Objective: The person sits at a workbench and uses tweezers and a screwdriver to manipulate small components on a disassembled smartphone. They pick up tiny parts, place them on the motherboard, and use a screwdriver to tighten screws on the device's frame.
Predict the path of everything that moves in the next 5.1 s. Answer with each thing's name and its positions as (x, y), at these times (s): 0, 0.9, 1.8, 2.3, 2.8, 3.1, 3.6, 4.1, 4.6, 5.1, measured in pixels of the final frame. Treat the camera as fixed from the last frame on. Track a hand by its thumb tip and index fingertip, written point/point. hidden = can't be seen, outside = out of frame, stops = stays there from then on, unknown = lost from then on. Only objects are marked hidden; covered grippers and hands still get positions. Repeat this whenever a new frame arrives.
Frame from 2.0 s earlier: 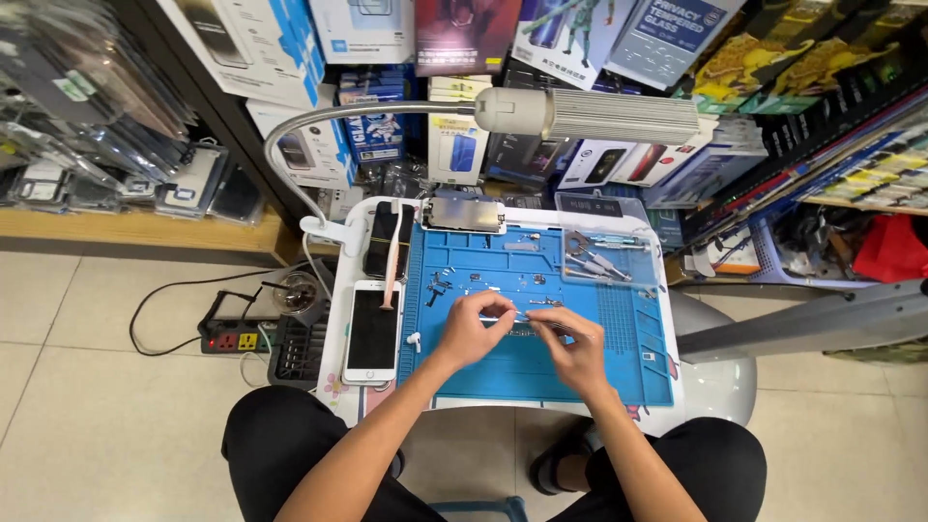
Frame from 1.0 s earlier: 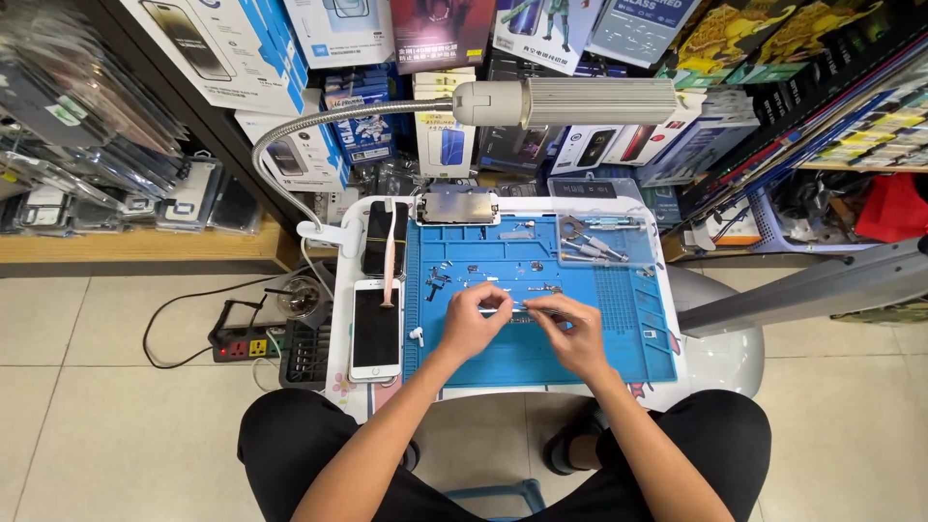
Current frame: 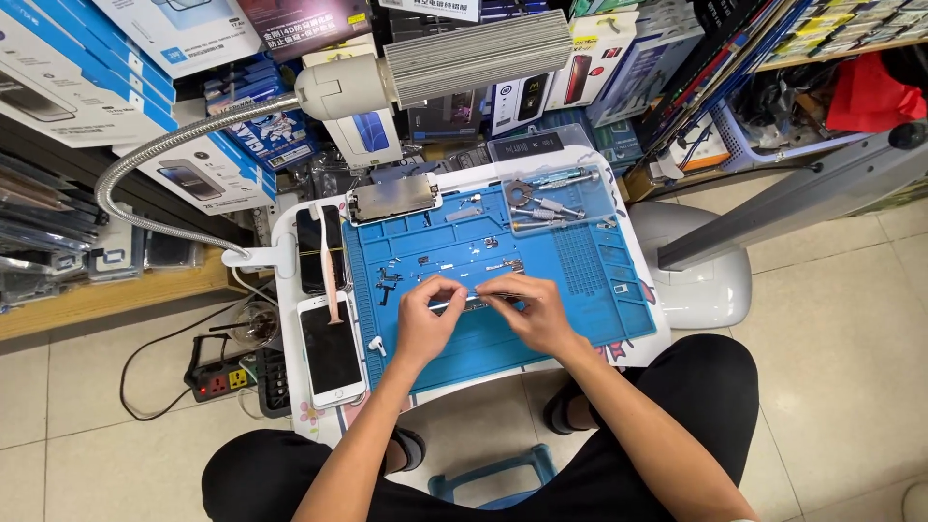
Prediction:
metal tweezers: (503, 297) (503, 300) (536, 306) (506, 310) stops
left hand: (464, 289)/(468, 295) (467, 295)/(469, 295) (456, 307)/(457, 287) (455, 321)/(454, 292) (461, 312)/(450, 293) stops
right hand: (483, 292)/(475, 292) (482, 296)/(474, 296) (509, 307)/(503, 305) (486, 310)/(481, 308) stops

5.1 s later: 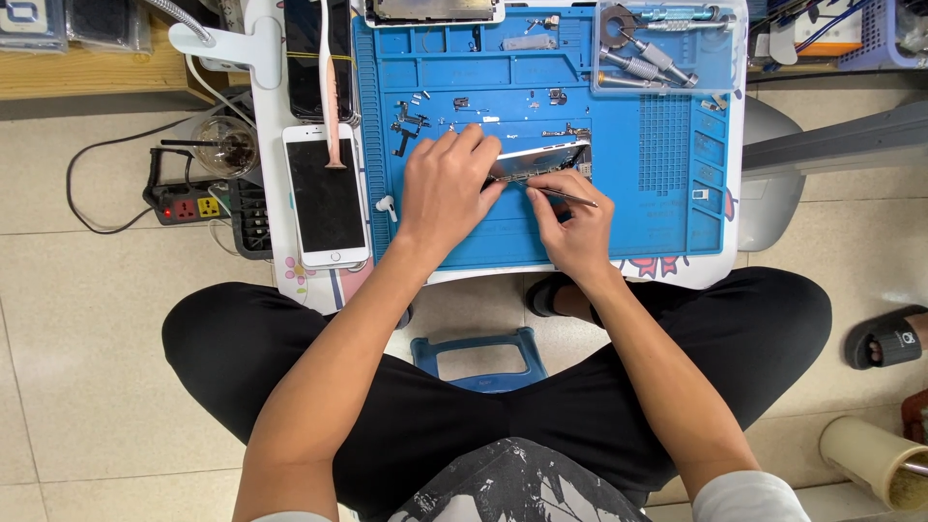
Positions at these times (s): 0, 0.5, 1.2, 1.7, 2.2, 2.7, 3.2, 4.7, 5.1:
metal tweezers: (560, 194) (558, 195) (561, 195) (560, 196) (559, 196) (571, 196) (715, 155) (671, 172) (671, 172)
silver precision screwdriver: (657, 58) (657, 58) (657, 58) (657, 58) (657, 58) (657, 58) (657, 58) (664, 54) (700, 87)
right hand: (533, 184)/(528, 182) (532, 184)/(528, 182) (533, 185)/(528, 183) (533, 185)/(529, 183) (534, 184)/(529, 182) (540, 185)/(538, 184) (716, 148)/(744, 99) (686, 65)/(689, 65) (735, 68)/(732, 70)

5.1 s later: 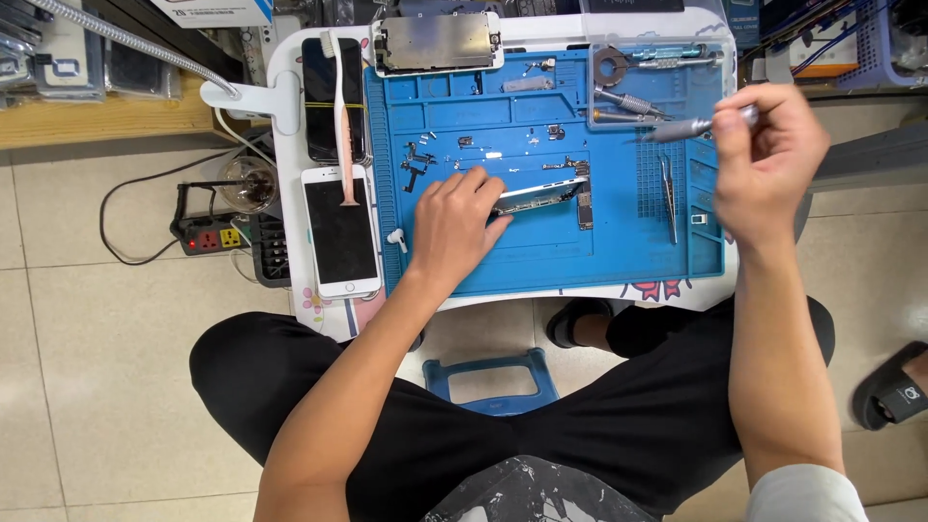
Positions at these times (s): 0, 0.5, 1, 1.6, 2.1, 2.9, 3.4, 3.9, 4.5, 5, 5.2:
silver precision screwdriver: (686, 129) (544, 216) (542, 199) (537, 198) (538, 196) (535, 198) (514, 199) hidden hidden hidden hidden
right hand: (718, 111)/(716, 112) (540, 219)/(539, 214) (533, 193)/(535, 197) (529, 190)/(534, 193) (528, 189)/(533, 194) (526, 191)/(528, 193) (518, 185)/(517, 183) stops

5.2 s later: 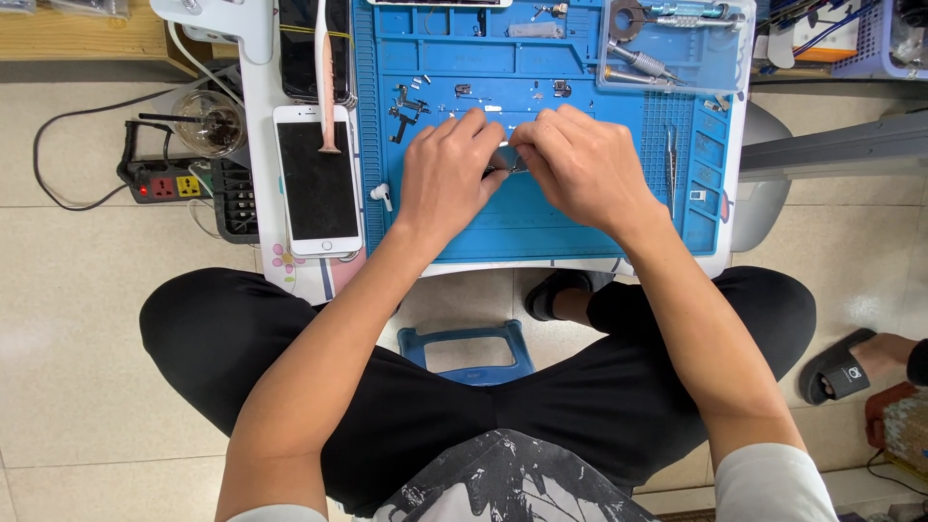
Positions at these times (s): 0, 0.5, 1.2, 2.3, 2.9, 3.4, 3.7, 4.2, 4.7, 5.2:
right hand: (523, 138)/(520, 143) (518, 140)/(519, 144) (520, 140)/(516, 139) (517, 134)/(509, 132) (512, 136)/(507, 133) (526, 130)/(512, 133) (521, 132)/(511, 130) (514, 134)/(510, 125) (521, 141)/(518, 131) (513, 140)/(516, 128)

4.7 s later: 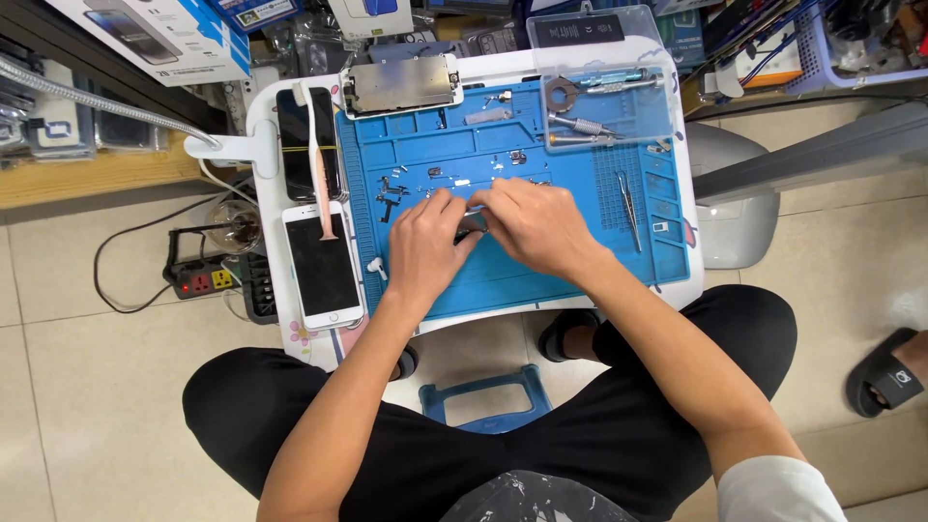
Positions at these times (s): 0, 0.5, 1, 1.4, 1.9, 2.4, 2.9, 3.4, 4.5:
silver precision screwdriver: hidden hidden hidden (559, 195) (616, 109) (605, 115) (590, 126) stops
right hand: (478, 210)/(474, 202) (471, 210)/(472, 200) (468, 215)/(473, 201) (564, 170)/(557, 172) (633, 108)/(627, 100) (624, 119)/(616, 110) (496, 250)/(489, 245) (484, 244)/(478, 240) (484, 244)/(478, 238)

